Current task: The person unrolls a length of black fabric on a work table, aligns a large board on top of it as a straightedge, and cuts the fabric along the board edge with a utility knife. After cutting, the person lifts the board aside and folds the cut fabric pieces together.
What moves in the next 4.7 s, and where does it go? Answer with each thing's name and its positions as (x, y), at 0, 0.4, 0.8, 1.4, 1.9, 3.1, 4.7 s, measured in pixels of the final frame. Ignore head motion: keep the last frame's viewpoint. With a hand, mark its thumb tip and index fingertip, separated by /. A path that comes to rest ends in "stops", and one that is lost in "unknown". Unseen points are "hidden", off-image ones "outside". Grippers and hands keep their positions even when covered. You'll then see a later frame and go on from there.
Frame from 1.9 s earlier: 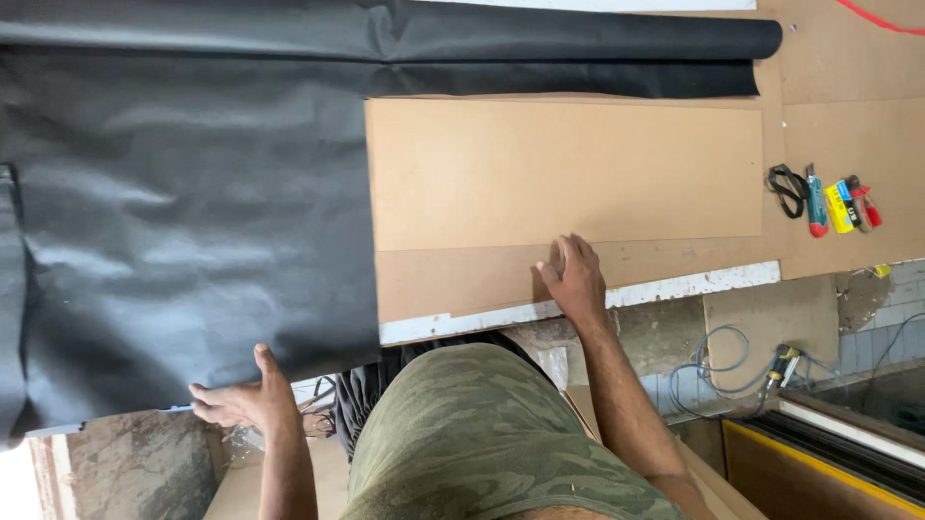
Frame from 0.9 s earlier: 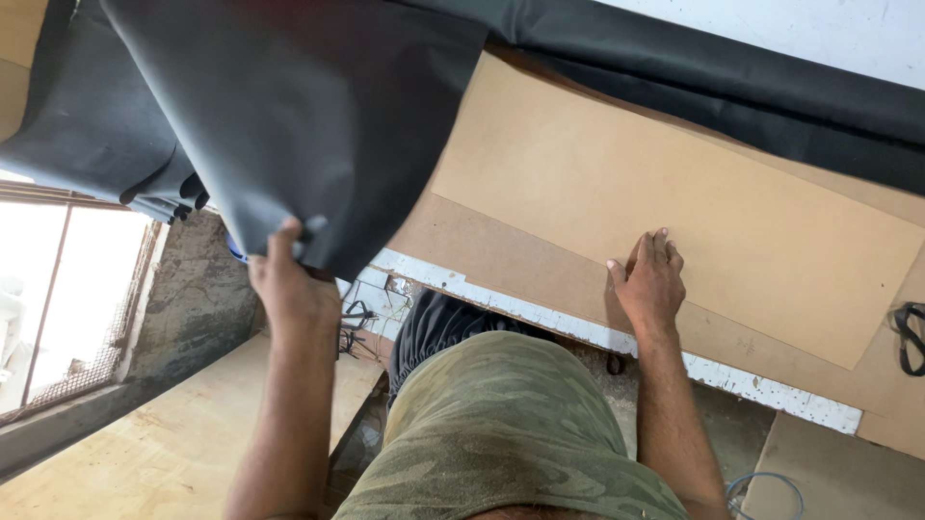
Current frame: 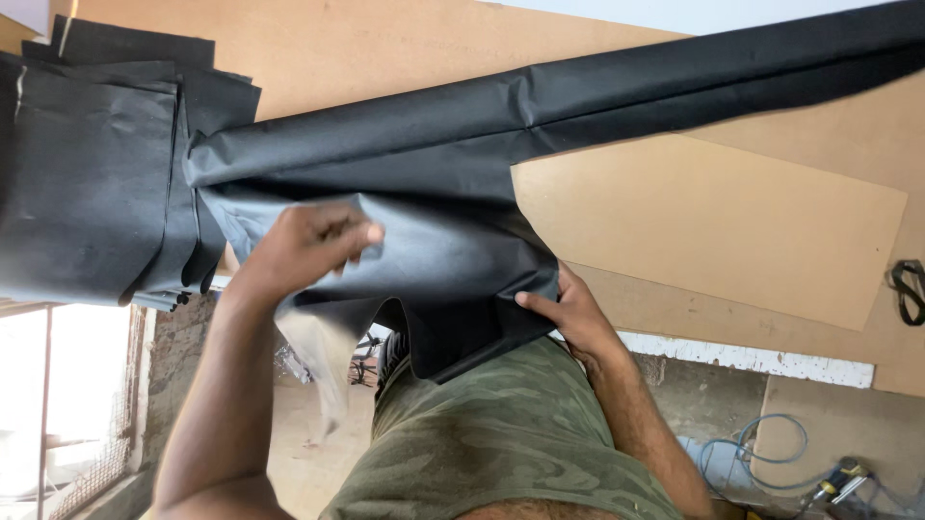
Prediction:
roll of black fabric: (434, 195) (418, 189) (433, 181) (424, 142) (409, 143) (542, 76) (619, 153)
large rectangular tan board: (701, 228) (701, 228) (701, 228) (701, 228) (701, 228) (701, 228) (741, 291)
left hand: (376, 237)/(366, 247) (382, 160)/(373, 98) (382, 138)/(383, 99) (398, 167)/(370, 126) (468, 281)/(416, 239) (191, 250)/(199, 246) (520, 228)/(482, 207)
right hand: (518, 297)/(521, 261) (524, 300)/(531, 268) (519, 304)/(527, 271) (501, 264)/(499, 254) (479, 318)/(495, 309) (807, 121)/(796, 116) (846, 304)/(849, 318)

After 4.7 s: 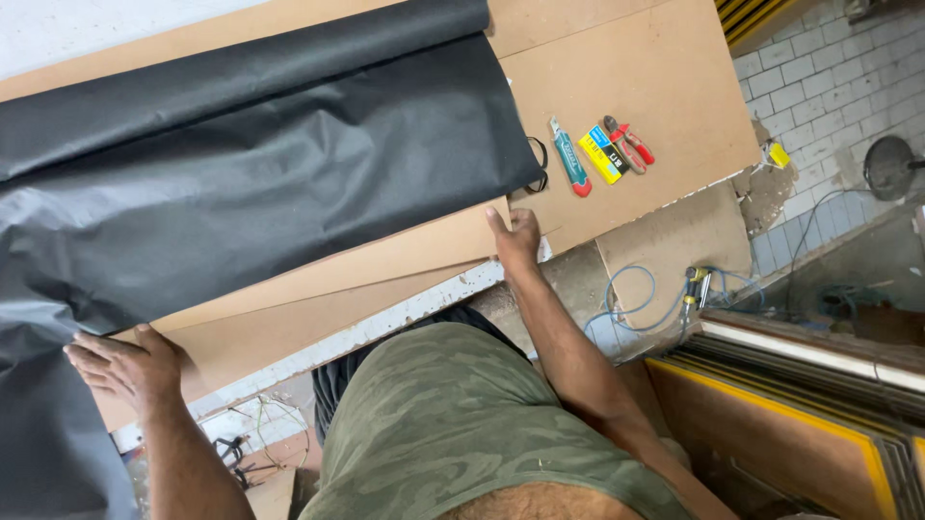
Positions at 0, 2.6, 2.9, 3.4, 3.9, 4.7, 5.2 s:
roll of black fabric: (246, 173) (180, 95) outside outside (276, 129) stops
large rectangular tan board: (361, 267) (214, 199) (214, 199) (214, 199) (283, 224) (315, 217) (336, 216)
right hand: (489, 209)/(509, 215) (515, 171)/(524, 172) (507, 166)/(516, 164) (523, 196)/(529, 189) (529, 218)/(531, 199) (528, 203)/(541, 201) (548, 200)/(558, 190)

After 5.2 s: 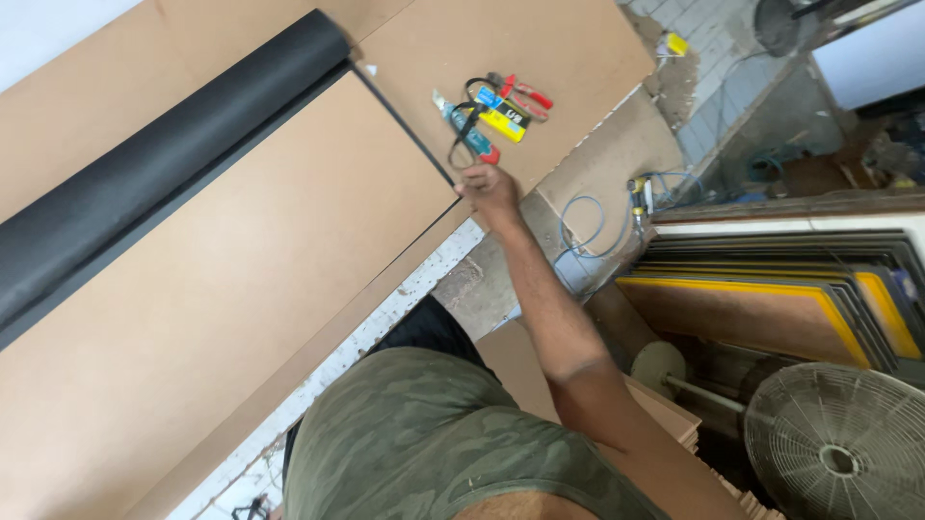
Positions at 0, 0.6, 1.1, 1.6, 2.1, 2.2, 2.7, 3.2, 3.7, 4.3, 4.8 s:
large rectangular tan board: (217, 296) (219, 304) (206, 307) (213, 300) (202, 311) (202, 311) (264, 275) (271, 266) (228, 306) (215, 331) (215, 331)
teal and red utility knife: (465, 130) (465, 130) (465, 130) (465, 130) (465, 130) (465, 130) (465, 130) (465, 130) (465, 130) (464, 133) (436, 117)
right hand: (456, 182)/(463, 168) (458, 203)/(454, 187) (458, 204)/(453, 190) (459, 206)/(453, 193) (458, 207)/(456, 196) (456, 207)/(454, 196) (469, 213)/(462, 207) (469, 213)/(465, 207) (459, 209)/(457, 199) (468, 159)/(469, 123) (420, 157)/(448, 167)

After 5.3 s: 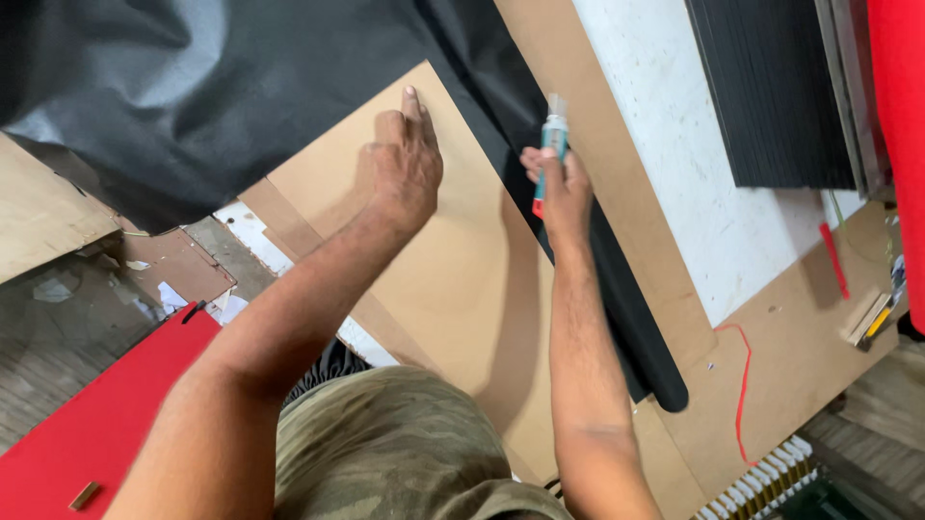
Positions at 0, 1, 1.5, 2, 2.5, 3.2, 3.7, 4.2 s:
teal and red utility knife: (552, 149) (451, 82) (573, 276) (584, 306) (667, 434) (688, 495) outside outside
left hand: (418, 190)/(414, 105) (406, 178)/(418, 119) (415, 200)/(414, 107) (526, 351)/(537, 312) (532, 379)/(541, 315) (533, 378)/(542, 315) (534, 378)/(545, 322) (462, 300)/(484, 278)
right hand: (534, 153)/(526, 152) (448, 95)/(437, 63) (551, 266)/(544, 241) (560, 283)/(554, 260) (629, 400)/(627, 381) (650, 460)/(658, 443) (637, 518)/(646, 513) outside

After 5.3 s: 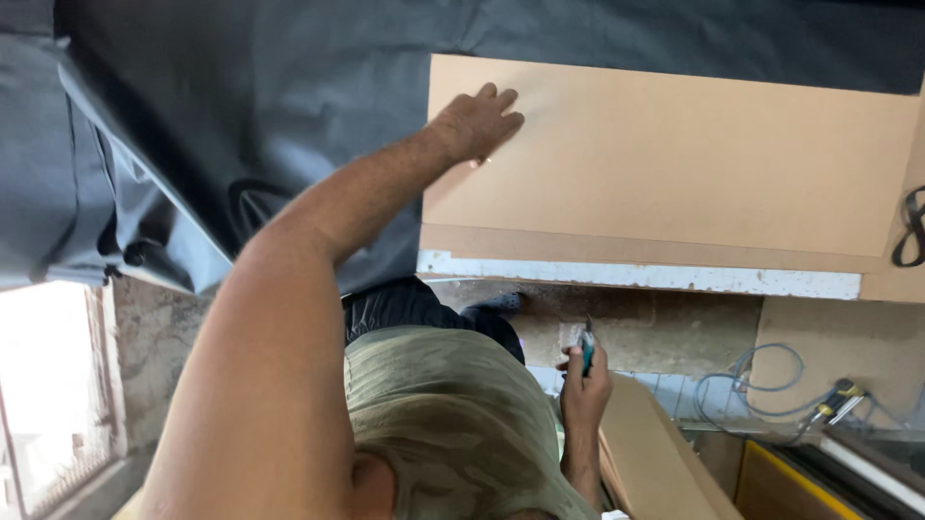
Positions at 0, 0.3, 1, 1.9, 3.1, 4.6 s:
large rectangular tan board: (665, 156) (665, 156) (665, 156) (665, 156) (665, 156) (700, 200)
teal and red utility knife: (587, 348) (372, 111) outside (356, 168) outside outside
left hand: (475, 162)/(511, 119) (475, 156)/(526, 125) (458, 123)/(511, 129) (463, 138)/(528, 127) (423, 210)/(402, 183) (446, 214)/(419, 181)
right hand: (576, 347)/(581, 336) (426, 198)/(443, 179) (422, 101)/(442, 77) (405, 265)/(426, 239) (878, 234)/(908, 228) outside

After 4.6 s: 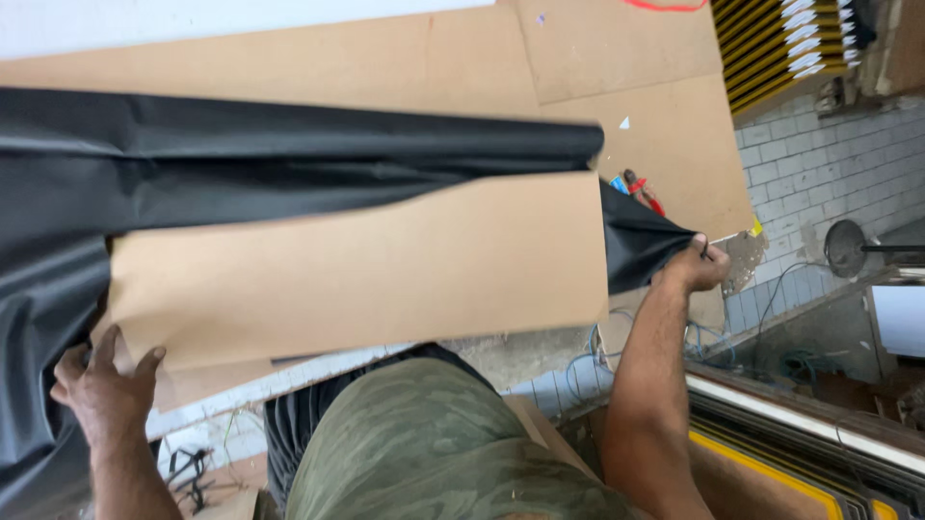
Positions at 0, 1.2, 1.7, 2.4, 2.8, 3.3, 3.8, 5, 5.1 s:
roll of black fabric: (217, 166) (282, 90) outside stops
large rectangular tan board: (369, 274) (367, 295) stops
rectangular black fabric piece: (639, 238) (679, 261) (608, 228) (505, 259) (478, 274) (590, 254) (102, 291) outside outside
left hand: (165, 356)/(115, 335) (213, 30)/(201, 12) (454, 249)/(432, 182) (428, 286)/(398, 267) (391, 301)/(363, 273) (397, 303)/(376, 266) outside outside outside
right hand: (699, 223)/(705, 234) (789, 288)/(799, 294) (551, 324)/(560, 325) (449, 340)/(450, 333) (578, 261)/(595, 267) (629, 270)/(644, 275) (129, 469)/(131, 429) outside outside

